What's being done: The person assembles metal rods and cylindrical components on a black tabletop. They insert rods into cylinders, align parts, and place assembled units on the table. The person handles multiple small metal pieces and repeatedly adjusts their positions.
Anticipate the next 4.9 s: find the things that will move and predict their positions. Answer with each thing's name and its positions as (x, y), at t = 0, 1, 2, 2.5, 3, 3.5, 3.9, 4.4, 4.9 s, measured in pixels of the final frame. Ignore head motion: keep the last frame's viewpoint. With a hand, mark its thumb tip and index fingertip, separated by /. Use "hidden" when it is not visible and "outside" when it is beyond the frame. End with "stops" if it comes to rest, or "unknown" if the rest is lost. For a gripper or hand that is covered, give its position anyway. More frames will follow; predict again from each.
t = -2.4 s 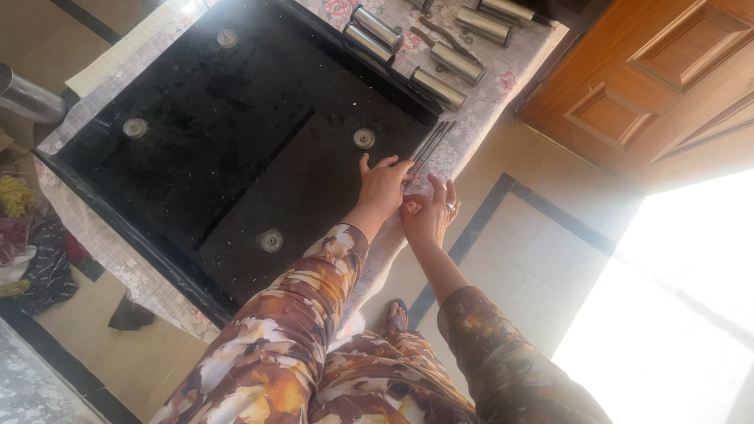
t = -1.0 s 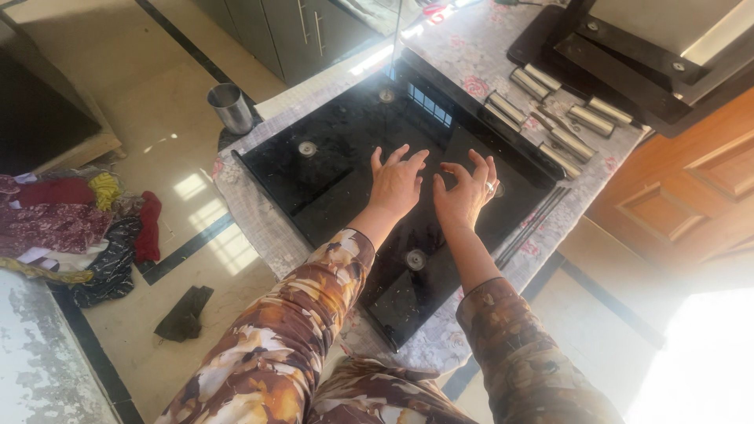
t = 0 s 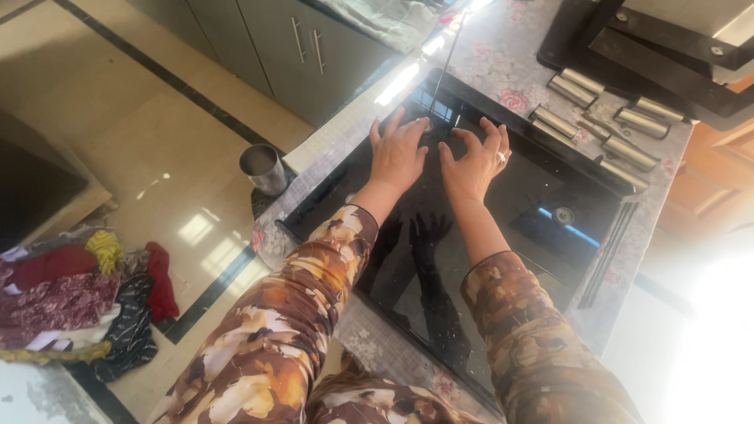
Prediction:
thin metal rod: (444, 71) (434, 73) stops
left hand: (423, 149)/(426, 120) (425, 93)/(418, 51) (429, 91)/(421, 53) (426, 86)/(418, 48) (427, 91)/(425, 59) (427, 91)/(423, 54) (427, 91)/(424, 53) (427, 92)/(419, 50) (424, 92)/(422, 58)
right hand: (441, 148)/(452, 136) (424, 102)/(430, 99) (422, 102)/(426, 102) stops

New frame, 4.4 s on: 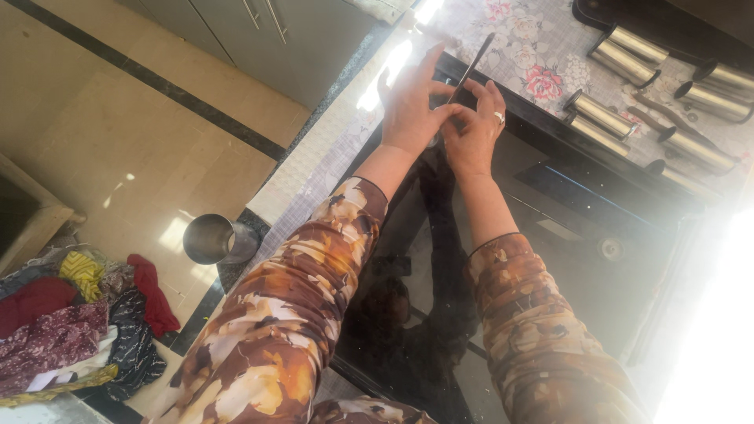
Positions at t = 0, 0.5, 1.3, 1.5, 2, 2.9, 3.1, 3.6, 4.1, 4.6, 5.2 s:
thin metal rod: (462, 85) (454, 81) (457, 91) (472, 89) (515, 165) (654, 390) outside outside (726, 311) (708, 292) (703, 293)
left hand: (454, 108)/(440, 49) (448, 105)/(443, 58) (462, 107)/(444, 55) (470, 115)/(454, 65) (512, 172)/(495, 123) (639, 373)/(633, 325) (743, 412)/(742, 363) outside (711, 304)/(702, 275) (688, 290)/(675, 260) (667, 294)/(666, 272)
right hand: (442, 120)/(445, 113) (439, 121)/(445, 116) (446, 125)/(448, 116) (453, 140)/(455, 132) (478, 218)/(484, 215) (588, 406)/(592, 401) outside (748, 414)/(750, 411) (683, 332)/(683, 327) (672, 323)/(674, 317) (667, 326)/(669, 324)

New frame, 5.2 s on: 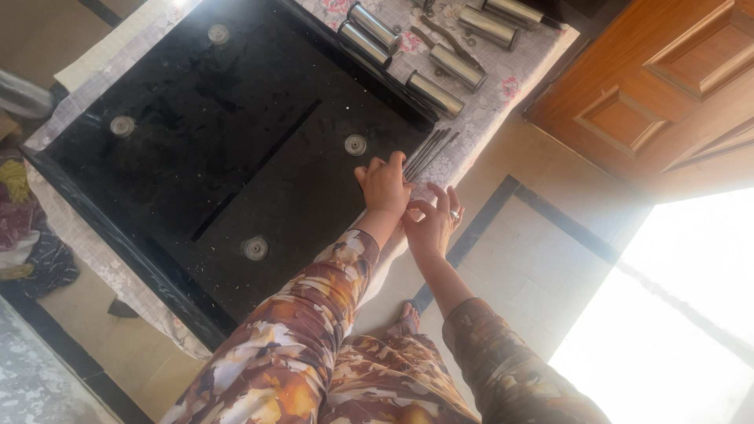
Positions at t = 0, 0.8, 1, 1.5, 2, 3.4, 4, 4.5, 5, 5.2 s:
thin metal rod: (418, 174) (397, 191) (397, 191) (397, 191) (397, 191) hidden hidden hidden hidden hidden
thin metal rod: hidden hidden hidden hidden hidden hidden hidden (385, 193) (359, 149) (349, 127)
left hand: (411, 185)/(404, 160) (384, 193)/(378, 172) (363, 190)/(356, 172) (335, 198)/(331, 190) (359, 205)/(357, 212) (362, 212)/(362, 209) (368, 214)/(365, 209) (364, 208)/(358, 206) (346, 193)/(338, 192) (346, 183)/(335, 178)
right hand: (402, 211)/(405, 210) (405, 206)/(404, 194) (398, 203)/(399, 188) (380, 192)/(376, 177) (394, 200)/(387, 194) (401, 219)/(383, 208) (402, 221)/(383, 207) (392, 196)/(383, 187) (349, 158)/(358, 158) (336, 149)/(345, 144)

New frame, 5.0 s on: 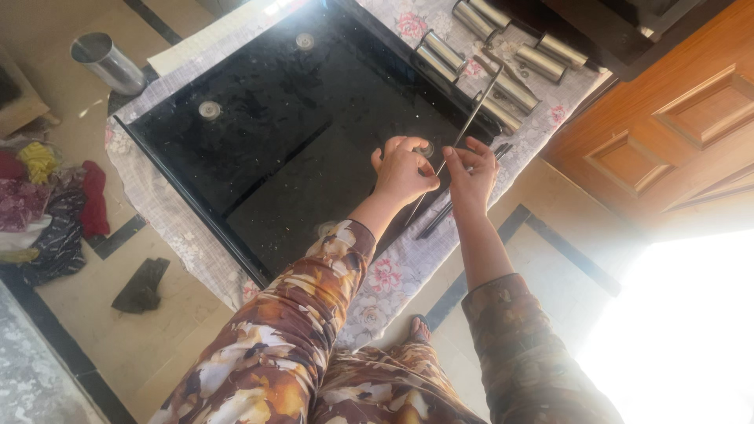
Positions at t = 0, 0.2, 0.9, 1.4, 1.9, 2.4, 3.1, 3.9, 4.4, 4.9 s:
thin metal rod: (455, 146) (463, 123) (457, 110) (458, 113) (459, 112) (457, 113) (458, 114) (455, 114) (457, 116) (459, 108)
left hand: (436, 185)/(428, 184) (447, 173)/(436, 168) (445, 140)/(445, 134) stops
right hand: (445, 153)/(449, 155) (451, 140)/(456, 138) (449, 126)/(454, 124) (449, 127)/(453, 123) (449, 127)/(452, 124) (446, 129)/(452, 125) (443, 129)/(451, 117) (440, 129)/(452, 127) (441, 131)/(451, 122) (447, 127)/(451, 114)

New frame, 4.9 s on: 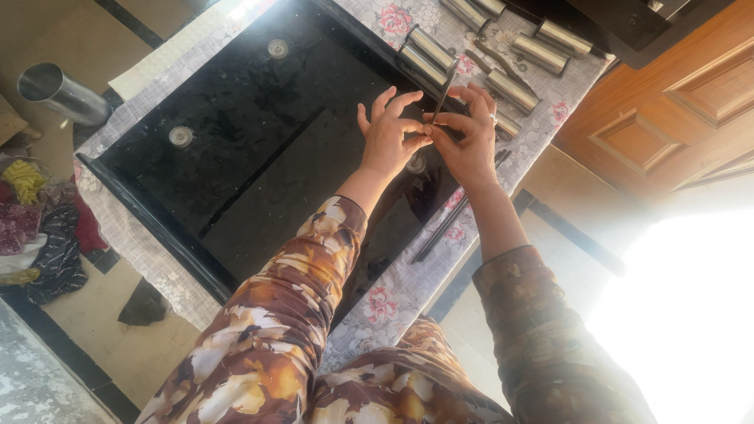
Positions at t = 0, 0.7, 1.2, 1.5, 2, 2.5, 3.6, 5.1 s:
right hand: (426, 133)/(428, 119) (423, 131)/(433, 125) (427, 129)/(436, 124) (427, 128)/(437, 124) (426, 128)/(436, 124) (424, 125)/(436, 123) (429, 124)/(438, 120) (431, 126)/(443, 131)

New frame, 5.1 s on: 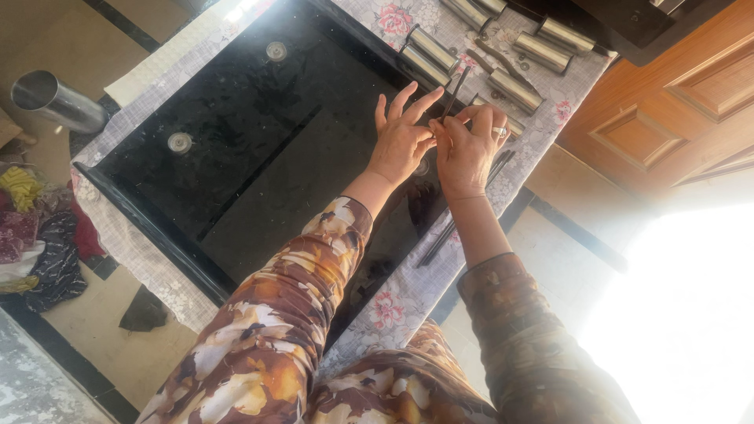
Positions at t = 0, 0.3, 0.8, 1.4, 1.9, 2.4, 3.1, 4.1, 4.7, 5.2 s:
thin metal rod: (444, 117) (445, 116) (448, 115) (425, 97) stops
thin metal rod: hidden hidden hidden hidden hidden hidden (472, 198) (381, 190) (255, 217) (244, 227)
left hand: (436, 143)/(432, 145) (436, 148)/(428, 140) (435, 143)/(431, 147) (432, 146)/(421, 133) (464, 209)/(460, 205) (453, 208)/(456, 204) (457, 211)/(446, 208) (365, 227)/(362, 222) (265, 241)/(254, 236) (254, 248)/(245, 244)
right hand: (431, 124)/(443, 129) (432, 124)/(444, 126) (430, 124)/(443, 133) (453, 144)/(466, 135) (488, 188)/(487, 183) (488, 212)/(476, 199) (484, 203)/(476, 193) (369, 195)/(376, 199) (234, 231)/(239, 229) (223, 241)/(232, 240)

